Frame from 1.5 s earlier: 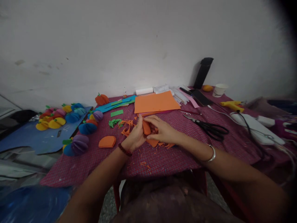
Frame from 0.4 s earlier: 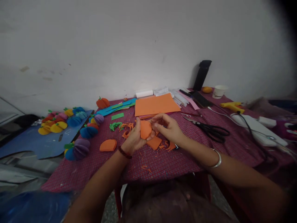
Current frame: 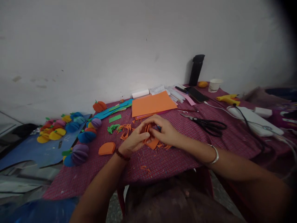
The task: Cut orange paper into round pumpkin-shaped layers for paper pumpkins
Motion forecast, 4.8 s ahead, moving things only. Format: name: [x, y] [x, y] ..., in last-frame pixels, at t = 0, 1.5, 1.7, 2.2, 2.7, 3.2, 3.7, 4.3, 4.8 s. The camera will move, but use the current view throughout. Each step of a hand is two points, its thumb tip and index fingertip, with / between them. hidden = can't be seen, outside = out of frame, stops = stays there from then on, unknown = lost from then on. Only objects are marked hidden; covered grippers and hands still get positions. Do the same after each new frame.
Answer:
stack of rounded orange paper cutouts: [147, 131] [142, 134] [139, 128] [108, 143] [107, 145] stops
rounded orange paper template: [148, 128] [149, 123] [154, 116] [156, 119] [162, 114] [165, 110] [164, 112] [155, 126] [148, 128]
small rectangular stack of orange paper: [153, 143] [153, 143] [153, 143] [153, 143] [153, 143] [153, 141] [153, 140] [144, 128] [146, 129]
left hand: [151, 135]/[154, 123] [142, 122]/[151, 123] [137, 120]/[145, 120] [106, 138]/[103, 134] [141, 142]/[148, 138] [151, 144]/[157, 140] [150, 142]/[152, 141] [146, 127]/[143, 127] [152, 134]/[151, 130]
right hand: [152, 129]/[145, 125] [156, 118]/[158, 119] [159, 112]/[162, 112] [157, 114]/[157, 111] [162, 109]/[162, 105] [165, 106]/[166, 102] [164, 108]/[164, 104] [154, 122]/[156, 121] [151, 130]/[145, 127]

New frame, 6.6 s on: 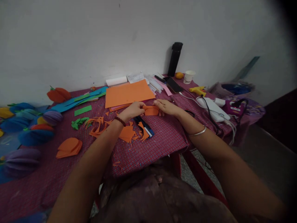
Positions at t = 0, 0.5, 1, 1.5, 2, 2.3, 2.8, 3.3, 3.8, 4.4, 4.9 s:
rounded orange paper template: [151, 110] [151, 110] [151, 106] [151, 107] [151, 109] [151, 109] [149, 110] [149, 110] [151, 109] [150, 110] [154, 99]
small rectangular stack of orange paper: [151, 111] [150, 111] [150, 108] [151, 109] [151, 111] [151, 110] [149, 111] [149, 112] [150, 110] [149, 111] [153, 100]
left hand: [144, 113]/[147, 112] [144, 114]/[147, 112] [147, 100]/[144, 110] [151, 108]/[147, 110] [149, 111]/[145, 112] [148, 112]/[144, 113] [144, 114]/[145, 114] [147, 111]/[147, 111] [146, 110]/[146, 110] [146, 111]/[145, 112] [144, 96]/[144, 103]
right hand: [152, 102]/[154, 108] [151, 103]/[153, 109] [152, 109]/[151, 108] [152, 110]/[152, 110] [157, 108]/[154, 108] [156, 108]/[154, 108] [154, 109]/[154, 110] [154, 109]/[154, 110] [155, 101]/[154, 102] [154, 111]/[157, 112] [154, 104]/[157, 105]

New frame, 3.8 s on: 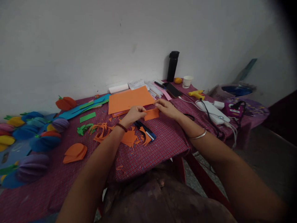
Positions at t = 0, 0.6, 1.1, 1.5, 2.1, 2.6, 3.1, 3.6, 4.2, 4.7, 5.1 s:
rounded orange paper template: [152, 114] [151, 114] [154, 104] [158, 100] [156, 102] [156, 101] [152, 106] [151, 103] stops
small rectangular stack of orange paper: [151, 115] [150, 116] [153, 105] [157, 101] [155, 102] [155, 102] [151, 106] stops
left hand: [147, 115]/[147, 115] [147, 116]/[146, 116] [144, 102]/[145, 108] [156, 110]/[156, 111] [154, 104]/[150, 112] [150, 102]/[147, 105] [151, 106]/[147, 107] [150, 103]/[144, 105] [150, 105]/[147, 106] [147, 102]/[148, 104] [146, 102]/[149, 104]
right hand: [155, 106]/[154, 107] [155, 116]/[158, 116] [154, 109]/[157, 109] [159, 104]/[159, 107] [155, 105]/[156, 106] [155, 105]/[155, 104] [154, 107]/[157, 108] [157, 102]/[158, 98] [155, 103]/[158, 105] stops

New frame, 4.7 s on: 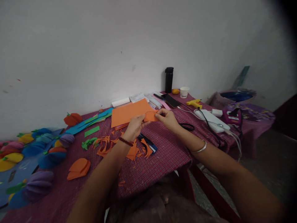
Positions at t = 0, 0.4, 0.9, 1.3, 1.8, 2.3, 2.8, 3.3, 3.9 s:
rounded orange paper template: [150, 116] [150, 117] [150, 117] [151, 116] [150, 115] [153, 115] [133, 124] [113, 146] [111, 149]
small rectangular stack of orange paper: [149, 118] [149, 118] [150, 118] [150, 117] [150, 115] [153, 116] [133, 124] [114, 147] [112, 149]
black scissors: [187, 127] [187, 127] [187, 127] [187, 127] [187, 127] [187, 127] [187, 127] [166, 137] [125, 156]
left hand: [146, 115]/[148, 116] [145, 115]/[148, 116] [145, 115]/[148, 116] [149, 116]/[148, 119] [147, 116]/[146, 116] [152, 118]/[150, 121] [137, 124]/[134, 126] [116, 144]/[114, 146] [111, 145]/[112, 145]
right hand: [155, 115]/[158, 117] [156, 115]/[158, 117] [156, 116]/[158, 117] [156, 115]/[157, 117] [154, 115]/[154, 118] [154, 119]/[154, 117] [169, 120]/[167, 117] unknown

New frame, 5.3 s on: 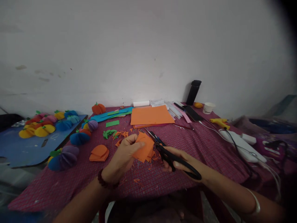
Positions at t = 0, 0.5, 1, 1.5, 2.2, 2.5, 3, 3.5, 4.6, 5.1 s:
rounded orange paper template: [143, 146] [143, 147] [144, 148] [145, 152] [151, 157] [150, 157] [150, 157] [150, 157] [153, 149] [148, 140]
small rectangular stack of orange paper: [144, 147] [143, 148] [144, 150] [146, 153] [151, 159] [150, 159] [150, 158] [150, 159] [153, 151] [148, 140]
black scissors: [168, 155] [169, 156] [171, 156] [172, 159] [175, 163] [174, 163] [175, 163] [177, 163] [186, 143] [193, 144]
left hand: [147, 143]/[143, 144] [147, 144]/[142, 145] [148, 145]/[144, 145] [151, 149]/[147, 149] [155, 154]/[150, 156] [155, 155]/[151, 155] [156, 154]/[153, 154] [155, 157]/[154, 157] [156, 150]/[153, 153] [149, 143]/[147, 145]
right hand: [175, 168]/[162, 162] [173, 167]/[160, 155] [172, 167]/[161, 155] [177, 171]/[163, 156] [184, 176]/[164, 158] [181, 175]/[164, 159] [183, 175]/[165, 161] [182, 176]/[167, 161] [189, 147]/[183, 142] [149, 145]/[155, 145]

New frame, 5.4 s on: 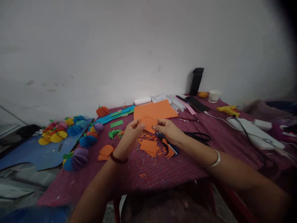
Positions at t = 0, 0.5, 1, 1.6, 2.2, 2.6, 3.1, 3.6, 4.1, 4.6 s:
rounded orange paper template: [149, 124] [147, 124] [147, 124] [125, 117] [129, 112] [126, 113] [131, 118] stops
small rectangular stack of orange paper: [149, 125] [147, 125] [146, 125] [125, 117] [128, 112] [125, 113] [130, 118] stops
black scissors: [195, 136] [195, 136] [195, 136] [189, 136] [166, 121] [146, 126] [143, 130] stops
left hand: [146, 122]/[149, 120] [150, 124]/[149, 122] [150, 126]/[148, 124] [129, 118]/[126, 119] [133, 112]/[130, 111] [128, 114]/[125, 112] [134, 118]/[131, 118] stops
right hand: [151, 126]/[155, 127] [149, 128]/[152, 129] [151, 127]/[151, 128] [198, 141]/[189, 134] [166, 130]/[162, 120] [152, 133]/[145, 127] [150, 136]/[143, 128] [149, 136]/[145, 133] [149, 136]/[146, 136] [149, 137]/[149, 136]

